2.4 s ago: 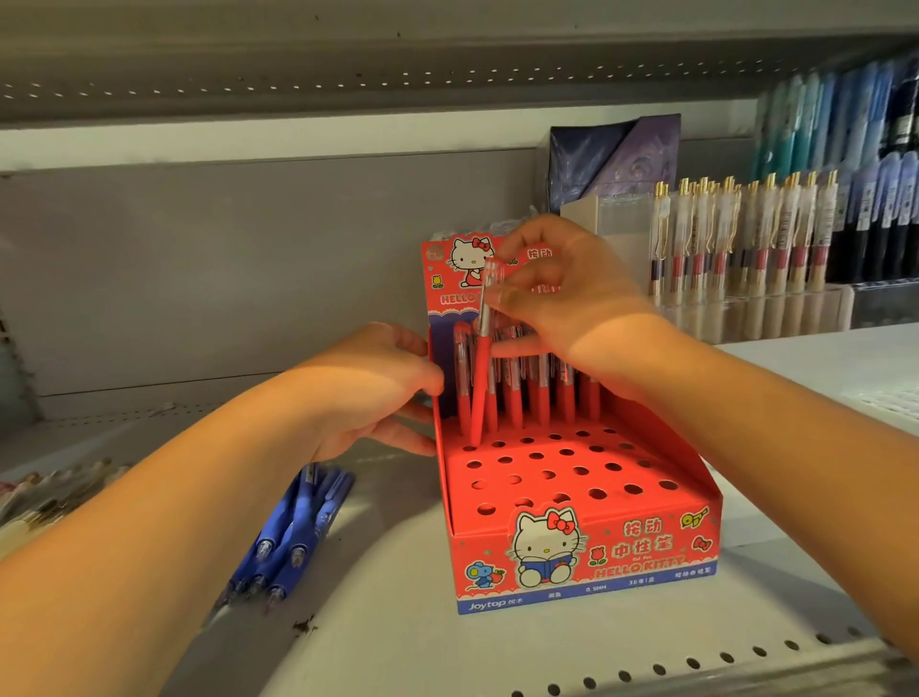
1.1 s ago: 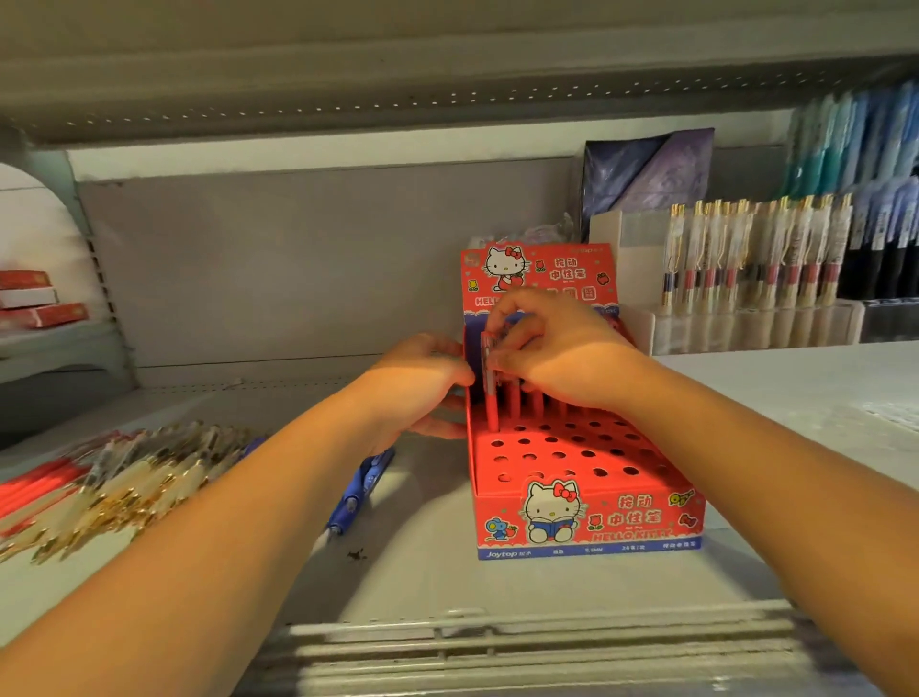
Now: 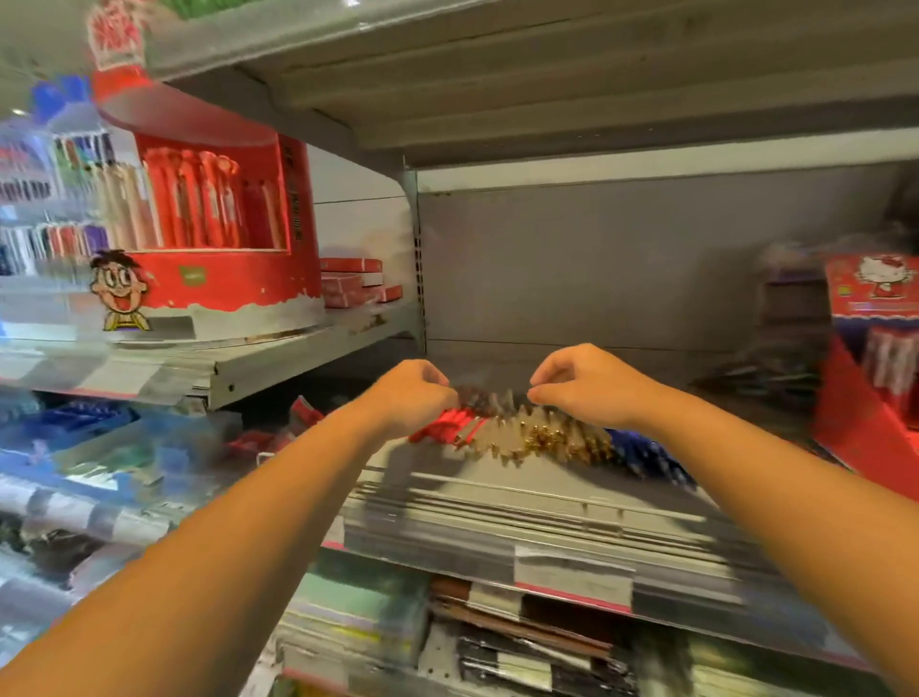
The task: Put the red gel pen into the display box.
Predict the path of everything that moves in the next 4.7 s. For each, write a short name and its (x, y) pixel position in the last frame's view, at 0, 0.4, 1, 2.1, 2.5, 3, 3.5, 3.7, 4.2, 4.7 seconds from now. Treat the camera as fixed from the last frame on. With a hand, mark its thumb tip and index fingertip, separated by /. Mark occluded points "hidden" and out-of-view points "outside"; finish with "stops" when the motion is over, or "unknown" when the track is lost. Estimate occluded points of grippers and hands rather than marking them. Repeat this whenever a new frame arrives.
bunch of red gel pens: (452, 424) (452, 424) (453, 430) (435, 419) (434, 415) (437, 402) (431, 386) (453, 374) (561, 327) outside
red gel pen: hidden hidden (477, 435) (462, 433) (470, 438) (484, 420) (489, 340) (510, 311) (696, 327) outside
left hand: (456, 398)/(453, 392) (448, 408)/(425, 415) (472, 413)/(464, 422) (453, 417)/(436, 429) (448, 413)/(441, 411) (427, 416)/(435, 416) (446, 396)/(432, 393) (476, 370)/(473, 369) (595, 341)/(593, 342) outside
right hand: (524, 390)/(528, 391) (463, 387)/(466, 389) (468, 411)/(465, 401) (453, 413)/(471, 418) (466, 421)/(484, 402) (459, 398)/(482, 400) (485, 342)/(485, 351) (508, 316)/(500, 323) (684, 312)/(655, 302) outside

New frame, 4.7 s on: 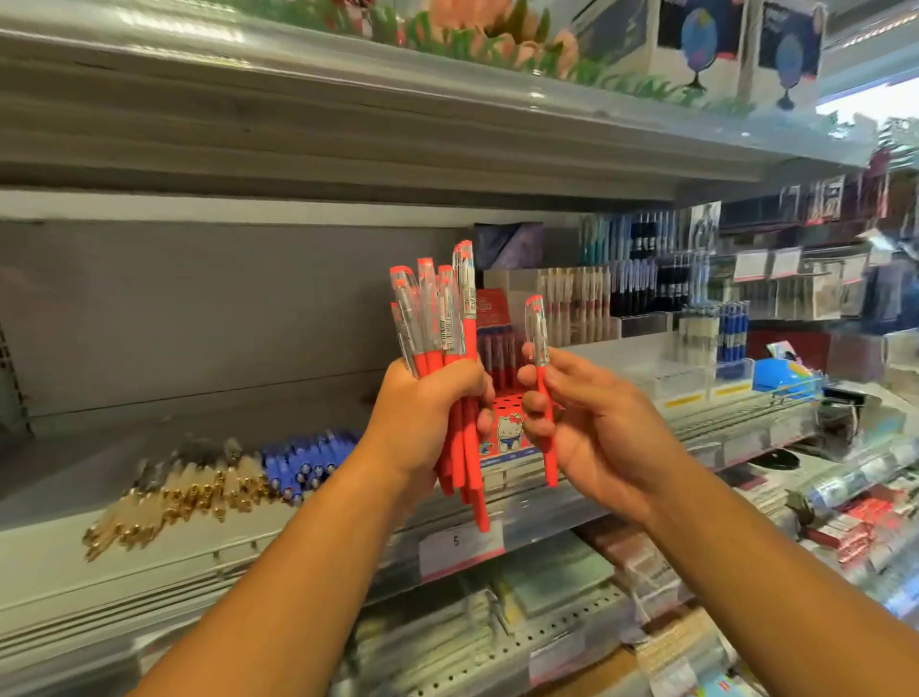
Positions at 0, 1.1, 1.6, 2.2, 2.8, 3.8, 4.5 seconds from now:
bunch of red gel pens: (447, 377) (454, 318) (440, 344) (441, 346) (446, 344) (432, 345) (455, 347)
red gel pen: (543, 388) (488, 348) (487, 352) (485, 361) stops
red gel pen: hidden hidden hidden hidden (490, 331) (506, 345) (500, 358)
left hand: (487, 389)/(493, 392) (473, 323)/(478, 328) (461, 345)/(462, 355) (460, 354)/(460, 357) (468, 352)/(472, 354) (458, 346)/(446, 353) (483, 353)/(471, 361)
right hand: (534, 377)/(514, 352) (467, 345)/(471, 297) (465, 348)/(475, 308) (469, 339)/(475, 334) (490, 308)/(492, 299) (486, 317)/(494, 303) (477, 333)/(475, 320)

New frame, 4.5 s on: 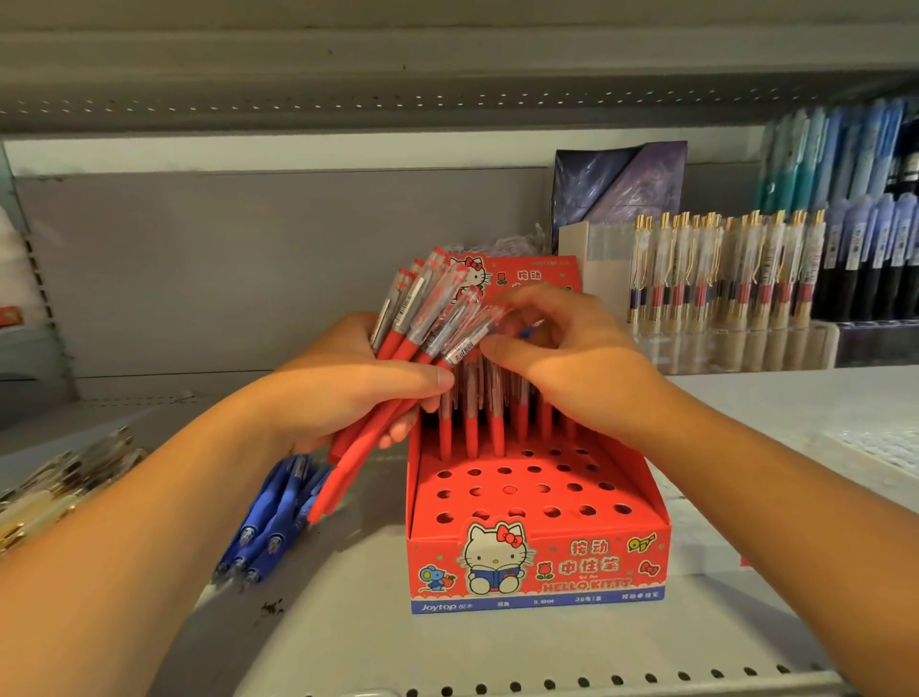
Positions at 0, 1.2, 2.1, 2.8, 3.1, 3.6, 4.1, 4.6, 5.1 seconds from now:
bunch of red gel pens: (402, 366) (386, 363) (389, 367) (400, 372) (394, 369) (391, 369) (390, 368) (380, 358) (393, 357)
red gel pen: (428, 385) (536, 357) (525, 398) stops
red gel pen: hidden hidden hidden (436, 382) (464, 345) (548, 355) (544, 371) (553, 397) hidden
left hand: (457, 384)/(440, 395) (448, 363)/(416, 389) (450, 365)/(419, 389) (477, 369)/(441, 394) (469, 350)/(438, 391) (464, 355)/(438, 375) (459, 358)/(443, 373) (452, 343)/(442, 362) (468, 338)/(463, 360)
right hand: (479, 338)/(479, 313) (529, 272)/(543, 259) (504, 341)/(533, 352) (489, 323)/(498, 301) (519, 298)/(522, 273) (550, 285)/(541, 256) (546, 312)/(528, 290) (560, 343)/(551, 351) (458, 369)/(443, 322)

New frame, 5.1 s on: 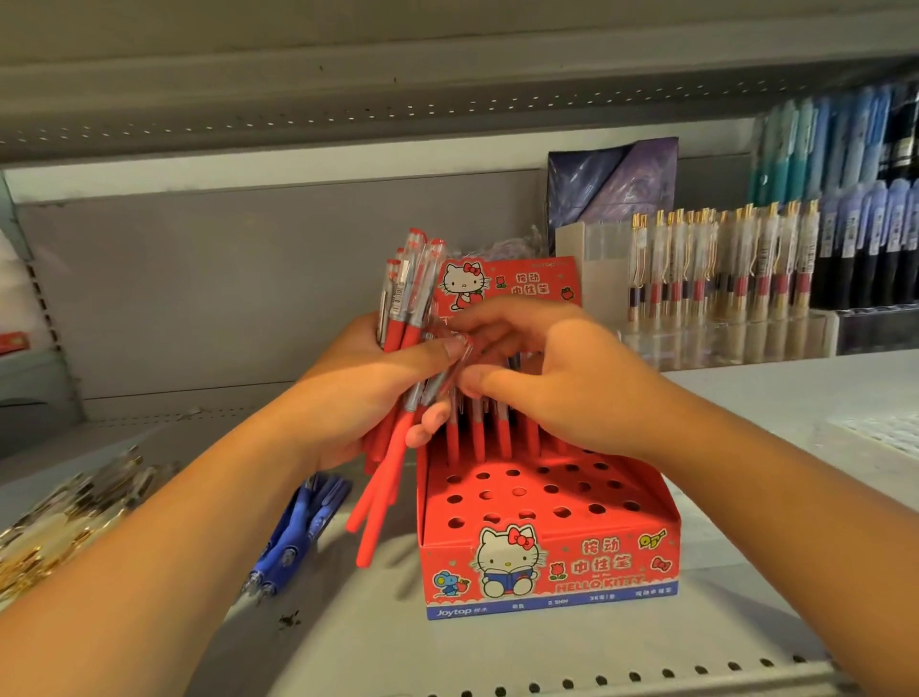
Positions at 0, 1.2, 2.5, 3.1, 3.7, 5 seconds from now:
bunch of red gel pens: (398, 366) (407, 379) (401, 362) (411, 356) (388, 349) (395, 352)
red gel pen: (412, 438) (577, 369) hidden hidden (582, 439) (582, 439)
red gel pen: hidden hidden (401, 447) (420, 437) (477, 388) (442, 430)
left hand: (470, 345)/(467, 367) (482, 379)/(442, 401) (473, 350)/(471, 378) (470, 338)/(481, 371) (433, 297)/(411, 350) (454, 317)/(422, 380)
right hand: (462, 376)/(445, 330) (577, 288)/(540, 276) (461, 364)/(444, 340) (451, 368)/(455, 348) (499, 319)/(518, 293) (460, 365)/(451, 334)

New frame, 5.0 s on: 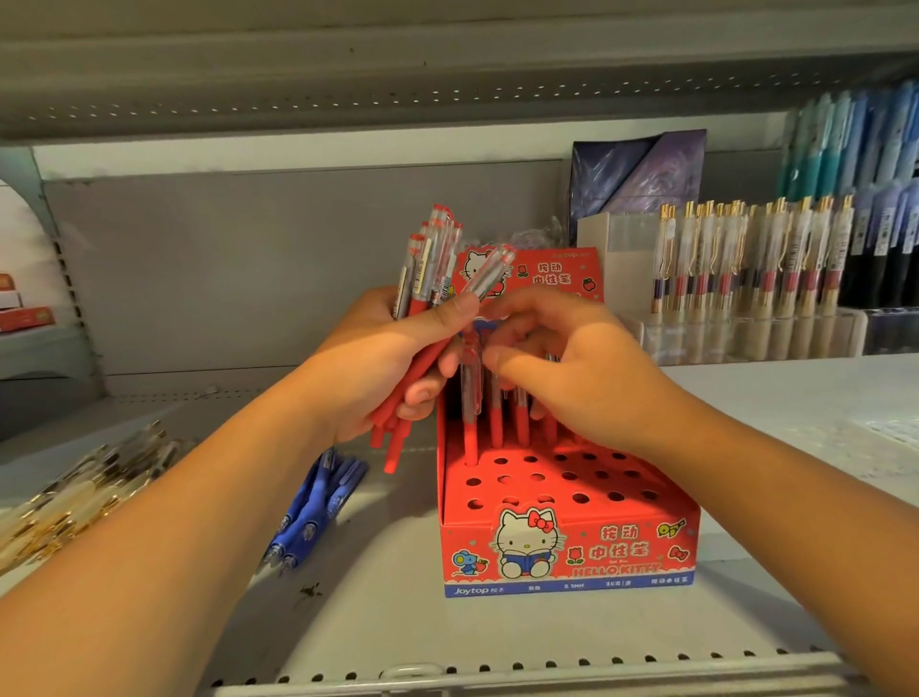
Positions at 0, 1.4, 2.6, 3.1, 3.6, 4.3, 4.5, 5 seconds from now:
red gel pen: (448, 328) (521, 373) (496, 409) stops
red gel pen: hidden hidden (420, 403) (457, 372) (533, 319) (532, 371) (524, 392) (527, 401)
left hand: (482, 300)/(447, 363) (466, 284)/(457, 323) (490, 309)/(494, 347) (485, 310)/(500, 335) (478, 313)/(472, 366) (471, 307)/(467, 336) (478, 311)/(486, 323) (490, 329)/(499, 325)
right hand: (484, 349)/(476, 319) (516, 300)/(544, 278) (483, 337)/(479, 293) (513, 308)/(520, 282) (591, 262)/(590, 239) (545, 294)/(534, 273) (526, 321)/(511, 309) (530, 339)/(519, 342)

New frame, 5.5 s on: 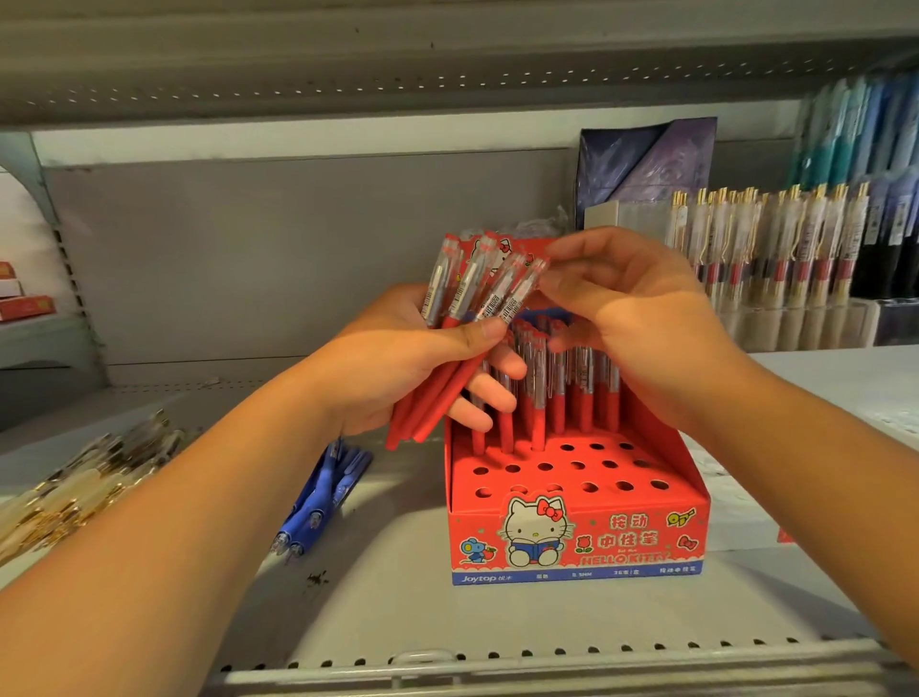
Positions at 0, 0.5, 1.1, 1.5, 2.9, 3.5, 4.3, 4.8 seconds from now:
bunch of red gel pens: (451, 339) (440, 340) (444, 335) (445, 340) (444, 356) (450, 340) (463, 337) (474, 361)
red gel pen: (481, 349) (494, 337) (572, 347) (565, 360) (569, 388) stops
red gel pen: hidden hidden hidden (466, 350) (551, 330) (610, 355) (599, 380) (600, 382)
red gel pen: hidden hidden hidden hidden hidden hidden (481, 331) (499, 352)
left hand: (506, 329)/(516, 326) (497, 310)/(509, 348) (499, 307)/(482, 377) (497, 315)/(508, 335) (507, 327)/(542, 352) (485, 317)/(506, 333) (507, 311)/(541, 298) (534, 331)/(554, 317)
right hand: (539, 276)/(546, 254) (552, 262)/(553, 245) (574, 260)/(575, 240) (557, 277)/(560, 268) (594, 241)/(598, 225) (601, 264)/(598, 254) (592, 297)/(597, 307) (544, 271)/(546, 235)

